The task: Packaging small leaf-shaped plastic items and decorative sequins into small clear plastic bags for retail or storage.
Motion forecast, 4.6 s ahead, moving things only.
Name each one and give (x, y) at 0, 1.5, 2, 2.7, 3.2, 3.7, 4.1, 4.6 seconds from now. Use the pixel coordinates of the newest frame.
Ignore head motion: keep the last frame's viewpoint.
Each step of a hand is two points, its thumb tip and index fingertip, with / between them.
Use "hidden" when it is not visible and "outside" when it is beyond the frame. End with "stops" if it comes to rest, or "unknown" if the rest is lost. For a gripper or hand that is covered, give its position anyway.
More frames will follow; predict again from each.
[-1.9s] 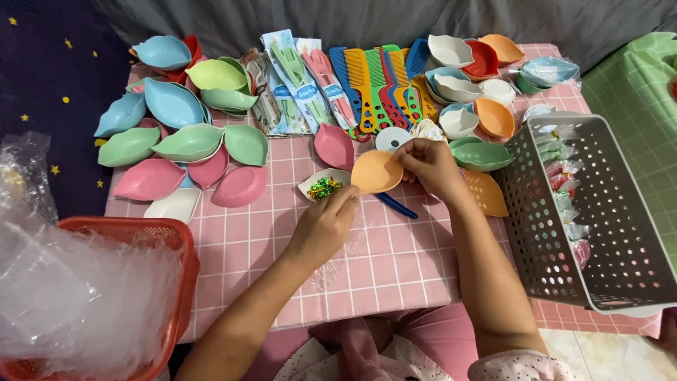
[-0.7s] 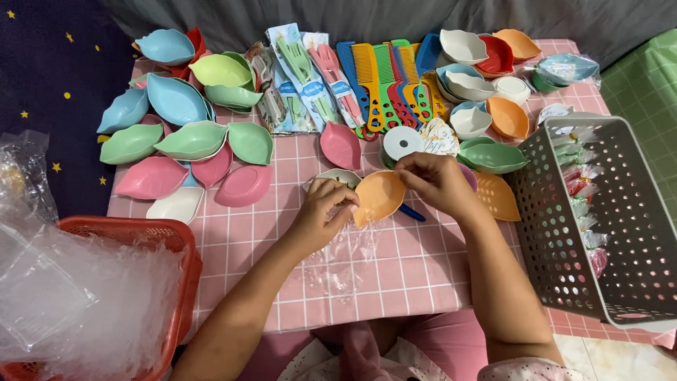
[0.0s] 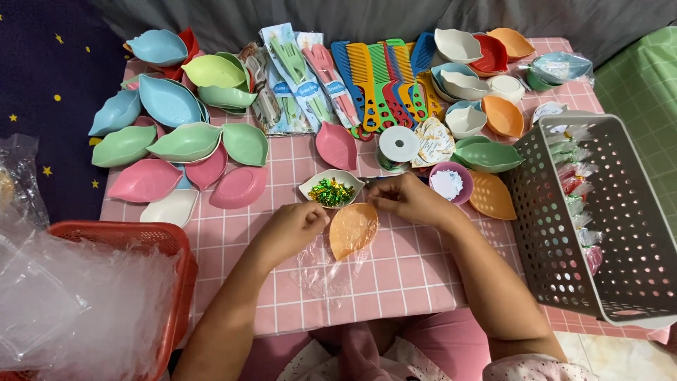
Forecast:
orange leaf-shaped dish: (353, 230) (348, 257) (354, 256) (353, 253) (352, 252) (352, 251) (355, 233) (357, 232)
small clear plastic bag: (332, 261) (337, 272) (341, 267) (342, 263) (342, 262) (342, 261) (345, 243) (347, 241)
small white paper label: hidden hidden hidden hidden hidden hidden (437, 157) (381, 189)
left hand: (324, 222)/(325, 223) (342, 229)/(347, 230) (349, 232)/(357, 231) (346, 228)/(354, 225) (346, 226)/(354, 223) (348, 227)/(357, 222) (344, 216)/(353, 203) (343, 214)/(349, 200)
right hand: (370, 203)/(369, 206) (376, 223)/(367, 222) (449, 190)/(445, 172) (453, 167)/(457, 166) (445, 173)/(451, 171) (442, 182)/(444, 170) (437, 160)/(435, 134) (393, 184)/(387, 173)

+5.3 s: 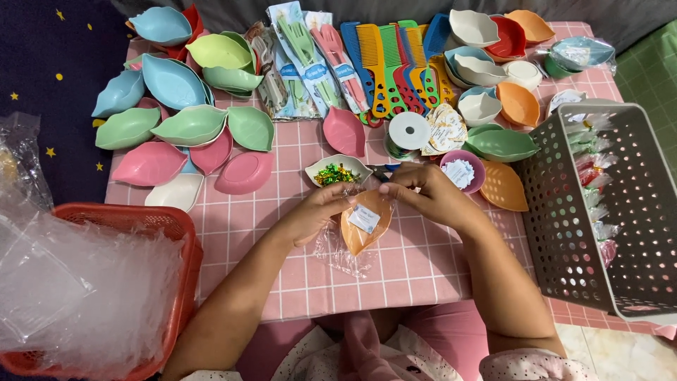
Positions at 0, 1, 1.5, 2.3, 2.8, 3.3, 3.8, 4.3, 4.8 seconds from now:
orange leaf-shaped dish: (365, 221) (353, 233) (351, 236) (351, 231) (346, 257) (338, 255) (340, 251) (348, 252) (348, 251)
small clear plastic bag: (353, 230) (349, 231) (348, 230) (351, 225) (357, 250) (351, 247) (353, 243) stops
small white paper label: (364, 219) (353, 228) (350, 231) (350, 225) (345, 254) (337, 251) (340, 248) (346, 248) (347, 246)
left hand: (360, 203)/(364, 190) (353, 195)/(365, 187) (354, 191)/(370, 183) (356, 198)/(360, 196) (366, 219)/(370, 228) (362, 226)/(364, 220) (354, 214)/(356, 217) (356, 216)/(363, 217) (363, 212)/(369, 212)
right hand: (381, 188)/(391, 205) (374, 208)/(368, 200) (374, 208)/(367, 202) (377, 197)/(374, 190) (368, 222)/(360, 207) (363, 205)/(352, 207) (374, 194)/(367, 194) (369, 213)/(370, 207) (370, 208)/(364, 200)

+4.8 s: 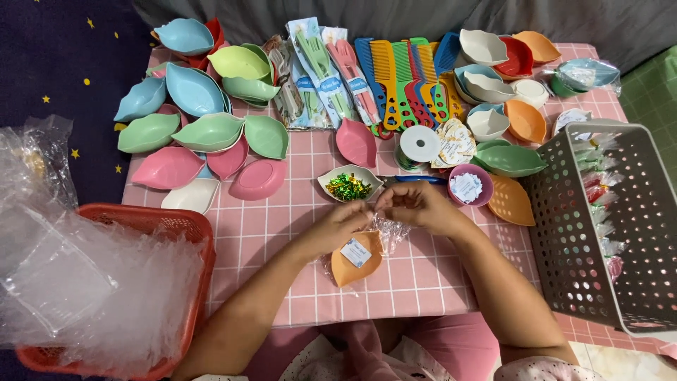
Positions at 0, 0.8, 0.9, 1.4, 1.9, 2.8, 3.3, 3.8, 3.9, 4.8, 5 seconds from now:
orange leaf-shaped dish: (357, 257) (357, 256) (358, 257) (365, 263) (362, 260) (364, 263) (360, 264) (362, 254) (360, 255) (330, 220) (320, 208)
small clear plastic bag: (366, 248) (367, 247) (367, 248) (372, 252) (368, 253) (368, 258) (367, 256) (364, 251) (362, 252) (331, 217) (320, 203)
small white paper label: (355, 253) (357, 252) (358, 254) (365, 260) hidden hidden (364, 260) (359, 249) (356, 251) (329, 224) (317, 212)
left hand: (372, 219)/(377, 220) (367, 218)/(364, 225) (369, 219)/(365, 227) (379, 222)/(372, 229) (377, 217)/(369, 222) (383, 226)/(370, 227) (380, 227)/(374, 233) (380, 212)/(386, 221) (382, 214)/(385, 225) (335, 177)/(338, 191) (321, 167)/(326, 178)
right hand: (379, 216)/(374, 208) (383, 217)/(379, 215) (383, 215)/(378, 214) (378, 211)/(373, 209) (383, 216)/(381, 215) (377, 213)/(373, 207) (377, 215)/(375, 212) (383, 207)/(379, 206) (381, 208)/(376, 207) (377, 193)/(377, 190) (382, 182)/(377, 178)

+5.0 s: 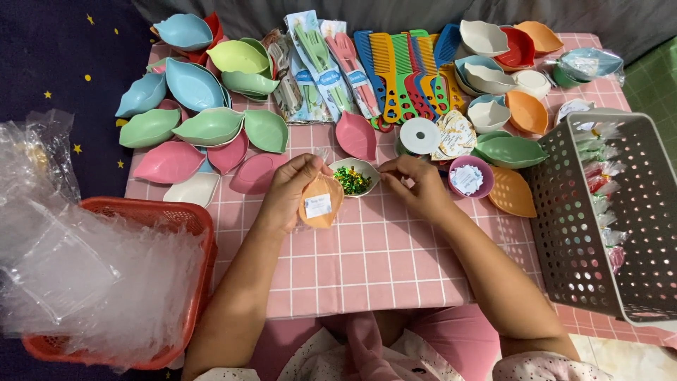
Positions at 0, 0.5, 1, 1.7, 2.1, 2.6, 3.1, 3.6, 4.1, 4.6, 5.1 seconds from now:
orange leaf-shaped dish: (320, 201) (317, 205) (320, 206) (319, 207) (321, 206) (323, 208) (333, 214) (337, 215) (337, 215) (333, 216) (349, 219)
small clear plastic bag: (320, 197) (317, 200) (321, 202) (320, 203) (322, 202) (324, 204) (336, 211) (341, 211) (338, 211) (333, 213) (350, 216)
small white paper label: (317, 205) (314, 210) (315, 211) (315, 212) (317, 212) (320, 213) (327, 217) (329, 219) (332, 221) (333, 225) (347, 225)
green metallic twist tie: hidden hidden hidden hidden hidden (361, 163) (355, 166) (354, 168) (348, 178) (344, 179) (349, 193)
left hand: (321, 160)/(326, 172) (324, 158)/(328, 172) (327, 162)/(331, 176) (328, 163)/(332, 176) (331, 162)/(334, 177) (336, 165)/(338, 179) (354, 179)/(356, 187) (358, 183)/(358, 189) (347, 175)/(352, 180) (332, 165)/(341, 173) (347, 172)/(349, 183)
right hand: (382, 175)/(378, 171) (369, 173)/(365, 168) (360, 173)/(353, 169) (360, 175)/(363, 170) (362, 176)/(364, 171) (363, 165)/(361, 162) (360, 172)/(357, 163) (357, 173)/(356, 166) (354, 174)/(352, 168) (348, 180)/(348, 175) (357, 194)/(356, 193)

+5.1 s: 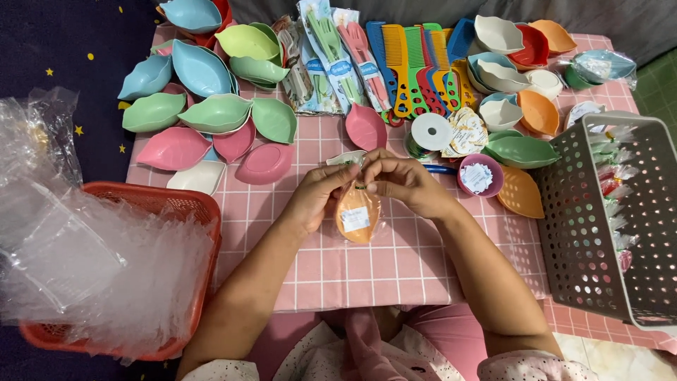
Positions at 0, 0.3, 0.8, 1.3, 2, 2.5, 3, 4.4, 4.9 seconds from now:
orange leaf-shaped dish: (358, 214) (368, 214) (371, 214) (376, 212) (369, 214) (367, 214) (368, 207) (359, 202) (357, 208)
small clear plastic bag: (359, 211) (368, 212) (371, 212) (375, 208) (369, 211) (367, 210) (368, 203) (359, 199) (357, 205)
small white paper label: (355, 219) (368, 218) (372, 217) (377, 219) (367, 221) (366, 219) (368, 211) (357, 205) (356, 211)
green metallic twist tie: (360, 187) (360, 191) (359, 194) (367, 184) (369, 182) (363, 182) (364, 174) (360, 170) (358, 175)
left hand: (357, 166)/(358, 176) (363, 172)/(362, 185) (370, 173)/(371, 181) (365, 176)/(365, 173) (370, 186)/(368, 177) (363, 189)/(364, 176) (360, 179)/(356, 161) (356, 172)/(360, 167) (353, 175)/(356, 171)
right hand: (368, 188)/(366, 187) (368, 192)/(366, 189) (364, 199)/(366, 195) (373, 183)/(368, 179) (373, 179)/(367, 176) (367, 181)/(364, 176) (367, 174)/(366, 175) (360, 170)/(358, 170) (357, 173)/(357, 175)

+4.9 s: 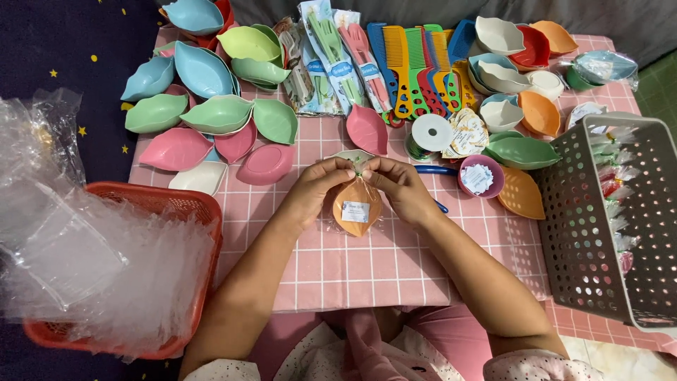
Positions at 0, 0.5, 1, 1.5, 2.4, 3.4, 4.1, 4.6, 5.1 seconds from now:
green metallic twist tie: (358, 176) (363, 169) (365, 172) (367, 174) (369, 177) (365, 178) (371, 178) stops
left hand: (353, 176)/(355, 172) (360, 173)/(359, 166) (365, 174)/(363, 170) (367, 181)/(368, 174) (370, 175)/(368, 173) (356, 162)/(359, 159) (373, 179)/(374, 177) (375, 170)/(378, 177) (369, 177)/(371, 183)
right hand: (357, 174)/(356, 176) (364, 167)/(363, 168) (365, 167)/(365, 167) (361, 171)/(361, 167) (369, 166)/(372, 155) (369, 167)/(377, 154) (374, 164)/(385, 153) (379, 159)/(395, 152) (379, 162)/(375, 154)

